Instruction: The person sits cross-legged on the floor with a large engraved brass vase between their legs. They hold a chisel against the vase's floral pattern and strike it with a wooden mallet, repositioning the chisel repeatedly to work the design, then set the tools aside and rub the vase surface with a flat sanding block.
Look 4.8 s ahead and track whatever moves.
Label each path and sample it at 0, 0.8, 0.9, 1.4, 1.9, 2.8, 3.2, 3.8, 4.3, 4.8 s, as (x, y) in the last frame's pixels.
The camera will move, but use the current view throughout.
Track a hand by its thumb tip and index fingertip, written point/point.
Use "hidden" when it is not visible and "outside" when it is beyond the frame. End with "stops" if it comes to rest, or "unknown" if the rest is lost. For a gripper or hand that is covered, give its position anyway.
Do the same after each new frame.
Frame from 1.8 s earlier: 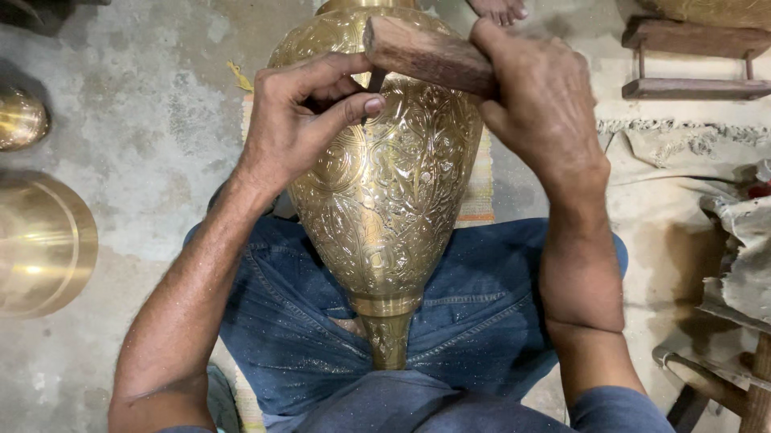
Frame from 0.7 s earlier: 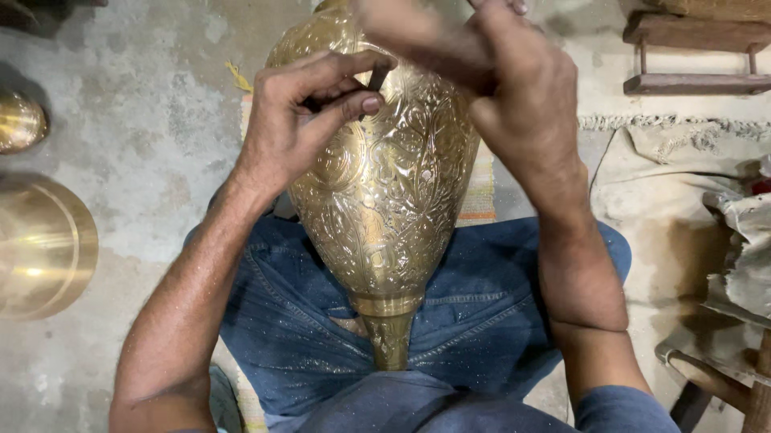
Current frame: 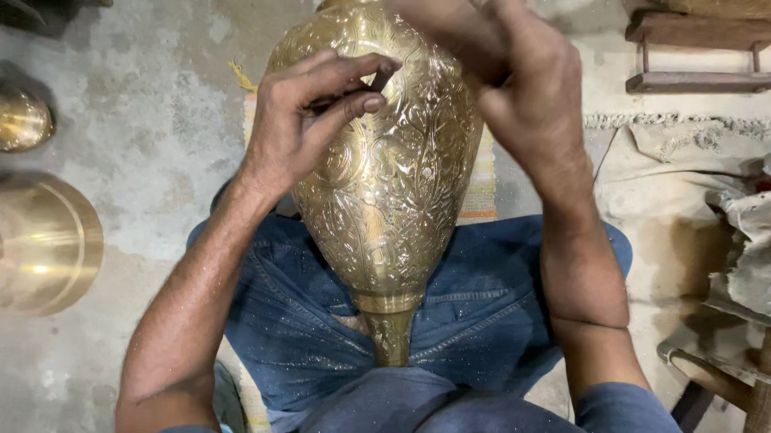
large engraved brass vase: (381, 172) (381, 172) (381, 172) (381, 172) (381, 172) (381, 172) (378, 159) (374, 158) (377, 169) (377, 169)
small dark metal chisel: (377, 85) (380, 92) (380, 90) (380, 90) (375, 91) (209, 99) (233, 107) (261, 117) (260, 84) (370, 47)
wooden mallet stick: (472, 41) (468, 60) (472, 34) (473, 42) (473, 45) (498, 9) (507, 84) (499, 91) (516, 21) outside
left hand: (379, 105)/(381, 73) (381, 112)/(381, 79) (382, 109)/(384, 74) (378, 107)/(379, 75) (374, 112)/(374, 77) (220, 96)/(207, 84) (296, 115)/(301, 111) (265, 116)/(275, 118) (281, 96)/(268, 83) (372, 54)/(351, 23)
right hand: (471, 59)/(482, 24) (487, 41)/(491, 28) (486, 42)/(482, 12) (480, 67)/(483, 21) (475, 65)/(484, 32) (473, 51)/(498, 17) (490, 57)/(484, 77) (486, 58)/(475, 78) (486, 51)/(517, 24) (514, 30)/outside

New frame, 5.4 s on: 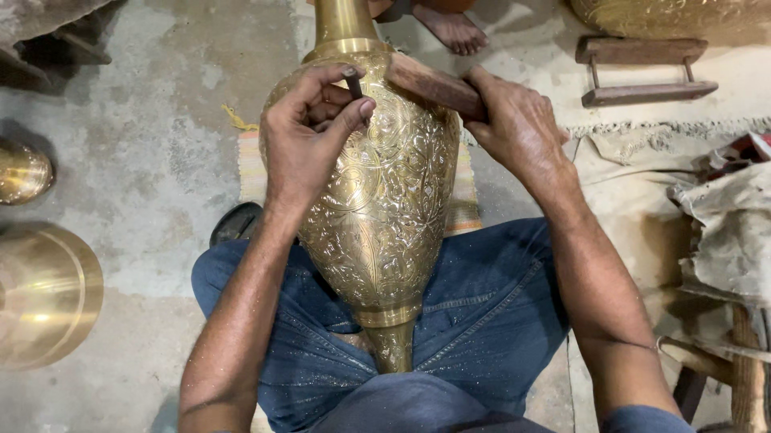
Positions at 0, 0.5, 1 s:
small dark metal chisel: (355, 90) (379, 88) (359, 87)
wooden mallet stick: (464, 99) (452, 65) (494, 31)
left hand: (364, 103)/(350, 72) (389, 100)/(374, 70) (364, 93)/(347, 73)
right hand: (465, 114)/(466, 83) (456, 88)/(449, 27) (481, 50)/(499, 27)

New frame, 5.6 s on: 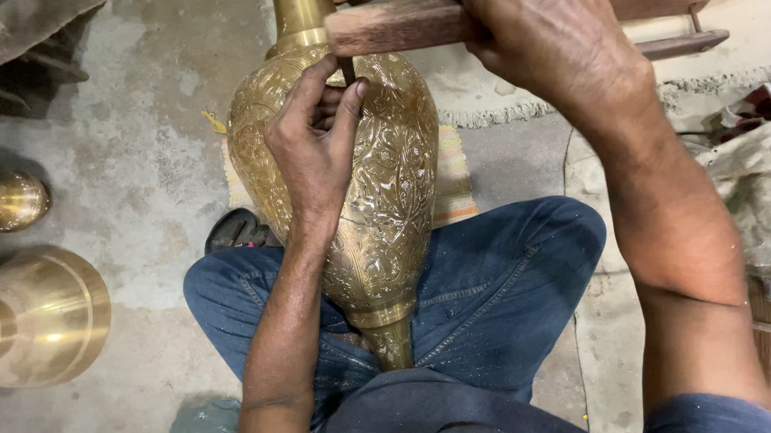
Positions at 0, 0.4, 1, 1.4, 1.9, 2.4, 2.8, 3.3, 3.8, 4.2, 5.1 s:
small dark metal chisel: (349, 75) (350, 71) (352, 73) (355, 78) (359, 80) (362, 81) (363, 78) (366, 78) (367, 80) (368, 82) (369, 87)
wooden mallet stick: (464, 20) (465, 10) (452, 23) (449, 34) (452, 40) (453, 47) (491, 17) (492, 22) (489, 29) (463, 59) (463, 69)
left hand: (357, 89)/(337, 61) (359, 89)/(339, 62) (361, 88)/(344, 62) (365, 92)/(351, 63) (366, 93)/(349, 68) (370, 93)/(353, 65) (372, 95)/(355, 63) (374, 96)/(360, 65) (375, 100)/(363, 66) stops
right hand: (470, 23)/(479, 22) (460, 29)/(466, 17) (464, 27)/(469, 16) (460, 32)/(471, 22) (468, 45)/(468, 26) (460, 49)/(457, 21) (464, 36)/(471, 1) (456, 34)/(468, 25) (460, 49)/(468, 29) (480, 64)/(467, 24) (477, 84)/(480, 62)

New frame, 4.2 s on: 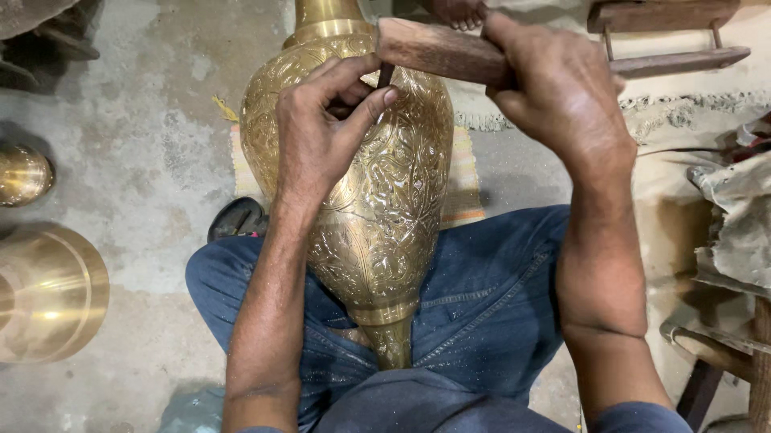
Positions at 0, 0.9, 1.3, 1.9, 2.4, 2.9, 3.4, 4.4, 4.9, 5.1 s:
small dark metal chisel: (384, 79) (385, 84) (387, 79) (388, 85) (389, 81) (391, 82) (378, 85) stops
wooden mallet stick: (482, 61) (480, 72) (515, 35) (482, 79) (542, 49) (511, 39) (494, 38) (460, 36) (478, 29) (466, 27)
left hand: (391, 98)/(379, 66) (392, 99)/(383, 65) (393, 101)/(381, 68) (392, 101)/(382, 68) (395, 104)/(386, 69) (394, 104)/(385, 71) (376, 98)/(367, 68) (374, 114)/(367, 85) (374, 113)/(370, 82) (375, 113)/(369, 89)
right hand: (499, 67)/(489, 26) (493, 87)/(498, 65) (488, 63)/(504, 46) (493, 90)/(492, 70) (491, 71)/(503, 36) (506, 62)/(516, 55) unknown

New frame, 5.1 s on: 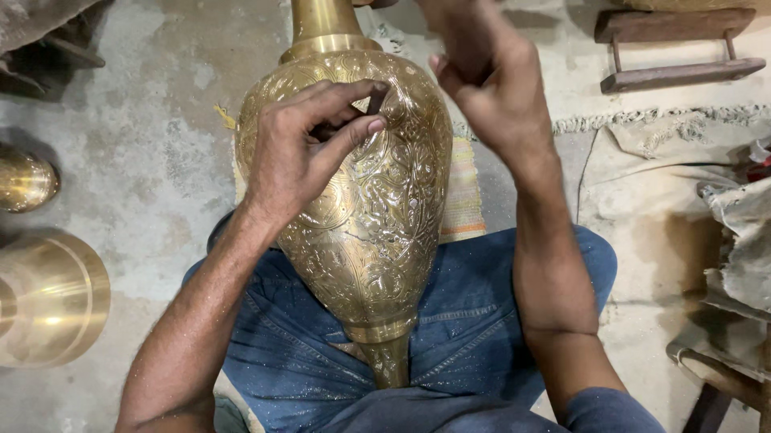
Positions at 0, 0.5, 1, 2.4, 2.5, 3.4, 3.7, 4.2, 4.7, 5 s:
wooden mallet stick: (467, 42) (474, 53) (441, 81) (475, 50) (477, 38) (455, 56) (447, 79) stops
right hand: (452, 76)/(457, 33) (443, 70)/(454, 31) (447, 83)/(455, 55) (485, 58)/(489, 25) (473, 49)/(489, 26) (444, 83)/(453, 51) (452, 83)/(451, 51) (451, 85)/(447, 48) (454, 74)/(447, 22) (442, 76)/(445, 50)

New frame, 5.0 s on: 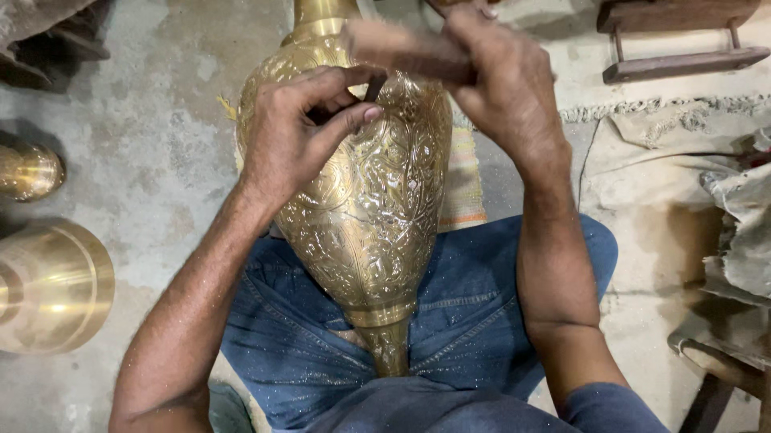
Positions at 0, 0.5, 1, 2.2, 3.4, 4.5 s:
wooden mallet stick: (446, 59) (447, 66) (449, 67) (501, 21) (438, 67) (470, 30)
right hand: (441, 62)/(444, 35) (445, 52)/(443, 8) (455, 76)/(452, 31) (478, 28)/outside (446, 68)/(441, 44) (446, 57)/(447, 21)

